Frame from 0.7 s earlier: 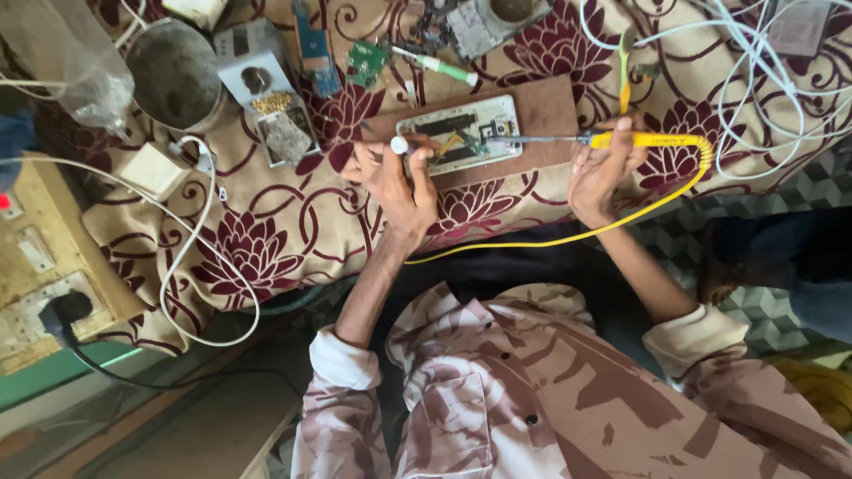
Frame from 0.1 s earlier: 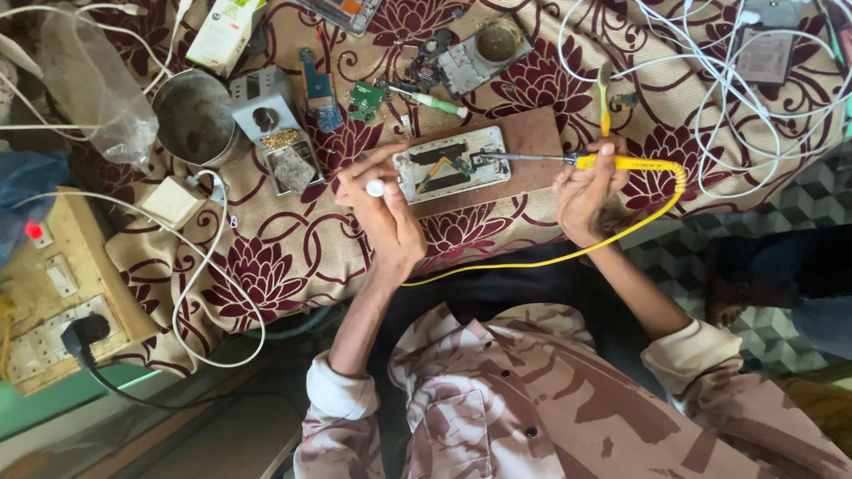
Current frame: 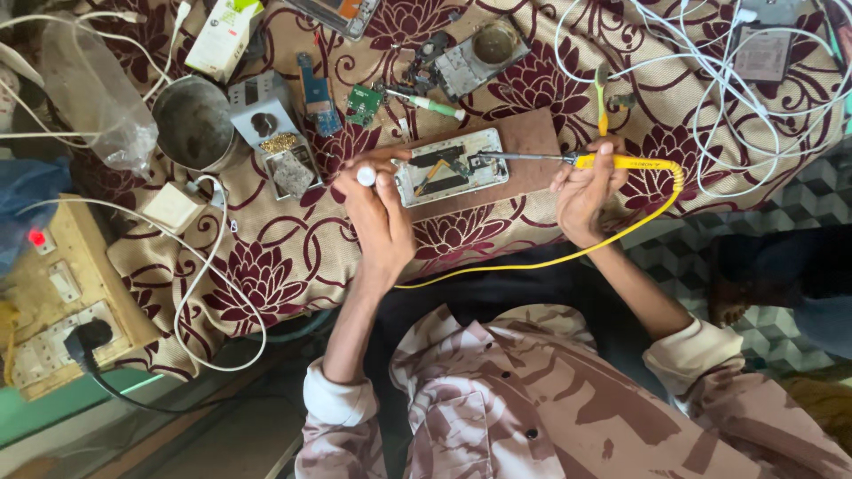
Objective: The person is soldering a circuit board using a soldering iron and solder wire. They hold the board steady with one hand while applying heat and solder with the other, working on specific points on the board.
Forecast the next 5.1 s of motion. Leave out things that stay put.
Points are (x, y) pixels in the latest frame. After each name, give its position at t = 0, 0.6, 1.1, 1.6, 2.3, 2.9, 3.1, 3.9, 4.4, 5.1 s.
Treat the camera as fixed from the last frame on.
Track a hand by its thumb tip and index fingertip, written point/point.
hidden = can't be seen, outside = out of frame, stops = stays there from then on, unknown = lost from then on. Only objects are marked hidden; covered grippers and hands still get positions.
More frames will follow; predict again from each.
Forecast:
yellow soldering iron: (598, 162) (600, 156) (599, 162) (610, 149) (605, 144) (610, 144) (613, 144) (603, 151) (596, 158) (586, 170)
white-capped slim tool: (366, 176) (428, 186) (406, 179) (396, 172) (407, 180) (380, 141) (384, 142) (364, 169) (374, 168) (390, 174)
left hand: (383, 173)/(389, 168) (420, 183)/(419, 180) (410, 178)/(392, 175) (405, 183)/(395, 178) (429, 204)/(392, 160) (398, 149)/(407, 146) (398, 141)/(407, 140) (374, 171)/(387, 161) (381, 170)/(397, 161) (400, 170)/(412, 165)
right hand: (614, 148)/(598, 148) (615, 144)/(601, 145) (617, 149)/(608, 142) (630, 137)/(613, 130) (633, 140)/(603, 129) (653, 135)/(607, 139) (661, 132)/(610, 140) (649, 143)/(602, 133) (638, 158)/(598, 149) (602, 156)/(588, 160)

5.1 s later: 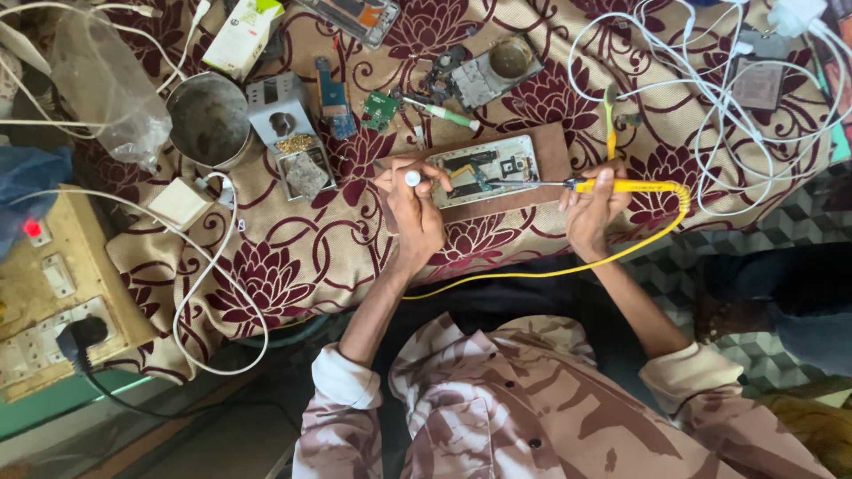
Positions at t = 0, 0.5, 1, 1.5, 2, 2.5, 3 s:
yellow soldering iron: (595, 185) (595, 188) (583, 202) (547, 198) (571, 170) (572, 52) (585, 39)
right hand: (611, 172)/(596, 175) (605, 176)/(592, 182) (575, 182)/(579, 195) (518, 172)/(546, 192) (545, 147)/(564, 173) (546, 35)/(567, 55) (561, 28)/(576, 53)

